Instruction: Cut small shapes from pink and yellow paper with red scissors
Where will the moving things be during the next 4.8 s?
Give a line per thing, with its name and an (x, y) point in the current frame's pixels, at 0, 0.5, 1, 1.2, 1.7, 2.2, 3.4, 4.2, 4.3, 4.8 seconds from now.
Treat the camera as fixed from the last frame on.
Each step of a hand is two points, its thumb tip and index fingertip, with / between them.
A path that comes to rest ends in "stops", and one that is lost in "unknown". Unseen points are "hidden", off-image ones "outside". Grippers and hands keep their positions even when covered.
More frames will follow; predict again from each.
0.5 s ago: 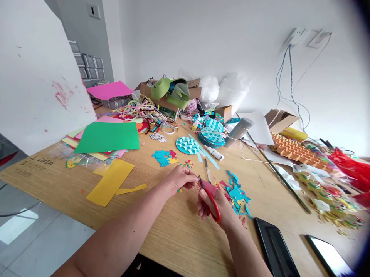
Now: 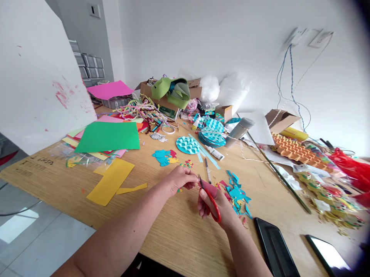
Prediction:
red scissors: (210, 199) (210, 198) (211, 199) (210, 199) (210, 199) (210, 199) (210, 199) (217, 195) (217, 195) (215, 207)
small pink paper piece: (210, 189) (211, 188) (211, 189) (210, 189) (210, 189) (211, 190) (211, 189) (219, 185) (220, 186) (214, 190)
left hand: (201, 180)/(198, 181) (201, 181)/(198, 181) (201, 180)/(198, 182) (201, 180)/(198, 181) (201, 181)/(198, 182) (200, 182)/(198, 183) (199, 179)/(196, 180) (180, 184)/(176, 186) (181, 178)/(178, 180) (199, 172)/(209, 177)
right hand: (197, 189)/(199, 204) (198, 189)/(200, 204) (197, 190)/(201, 204) (197, 191)/(200, 204) (198, 190)/(199, 204) (195, 193)/(200, 203) (195, 194)/(202, 203) (203, 187)/(205, 195) (205, 187)/(205, 195) (209, 194)/(205, 210)

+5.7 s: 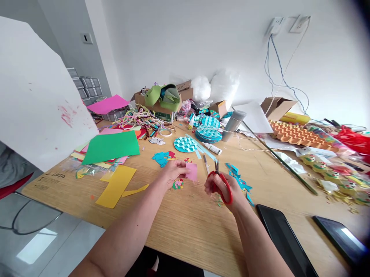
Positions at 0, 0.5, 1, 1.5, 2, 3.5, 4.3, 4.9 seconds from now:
red scissors: (219, 182) (216, 181) (225, 178) (213, 181) (215, 183) (186, 196) (181, 196) (189, 194)
small pink paper piece: (191, 172) (196, 174) (205, 167) (196, 181) (177, 158) (176, 162) stops
left hand: (194, 171)/(189, 169) (200, 175)/(194, 172) (192, 166)/(190, 166) (202, 177)/(198, 173) (180, 155)/(176, 154) (178, 159)/(174, 158) stops
right hand: (209, 177)/(208, 186) (199, 178)/(205, 182) (209, 172)/(213, 176) (198, 180)/(204, 183) (201, 180)/(203, 179) (186, 196)/(182, 195) (185, 198)/(180, 197) (190, 195)/(184, 193)

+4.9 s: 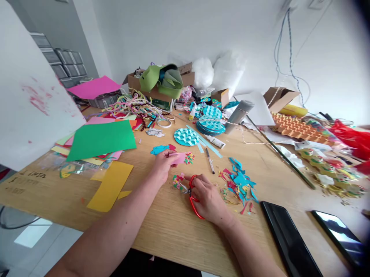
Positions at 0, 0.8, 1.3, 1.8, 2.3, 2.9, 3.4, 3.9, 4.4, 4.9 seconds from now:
red scissors: (194, 194) (188, 200) (216, 185) (215, 180) (232, 175) (236, 172) (228, 180) (237, 181) (242, 179) (231, 179)
small pink paper piece: (179, 158) (178, 159) (180, 160) (193, 177) (189, 170) (209, 176) (210, 185) (221, 187) (214, 179) (206, 176)
left hand: (181, 155)/(176, 154) (180, 155)/(176, 154) (182, 157)/(178, 156) (197, 173)/(193, 171) (194, 169)/(191, 165) (212, 173)/(204, 169) (216, 179)/(210, 178) (212, 171)/(222, 185) (215, 179)/(211, 173) (216, 178)/(209, 178)
right hand: (194, 195)/(189, 194) (191, 199)/(189, 203) (206, 176)/(208, 177) (200, 175)/(205, 174) (219, 167)/(217, 170) (222, 162)/(221, 166) (212, 176)/(216, 175) (220, 179)/(224, 175) (230, 173)/(227, 172) (213, 178)/(218, 176)

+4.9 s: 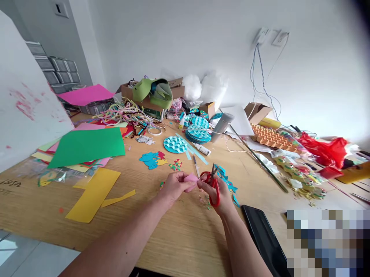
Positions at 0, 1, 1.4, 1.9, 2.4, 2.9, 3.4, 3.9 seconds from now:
red scissors: (213, 184) (199, 192) stops
left hand: (199, 183)/(194, 183) (192, 175)/(190, 176) (191, 175)/(188, 177) (191, 175)/(187, 180) stops
right hand: (197, 183)/(202, 181) (186, 189)/(190, 197) stops

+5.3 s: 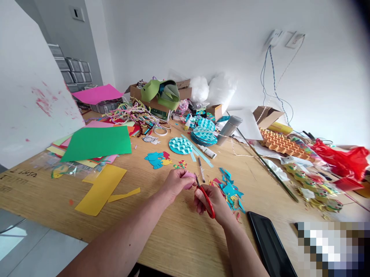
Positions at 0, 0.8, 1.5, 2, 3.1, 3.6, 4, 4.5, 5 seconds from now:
small pink paper piece: (190, 178) (188, 177) (187, 173) (187, 172) (186, 172) (187, 171) stops

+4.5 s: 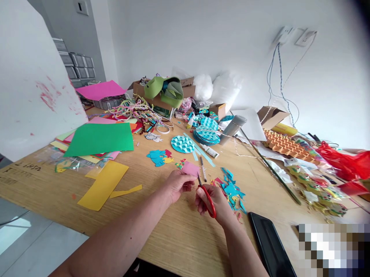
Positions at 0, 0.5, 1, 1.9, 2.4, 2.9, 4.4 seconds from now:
small pink paper piece: (191, 169) (192, 169) (193, 168) (195, 168) (197, 168) (200, 170) (206, 176)

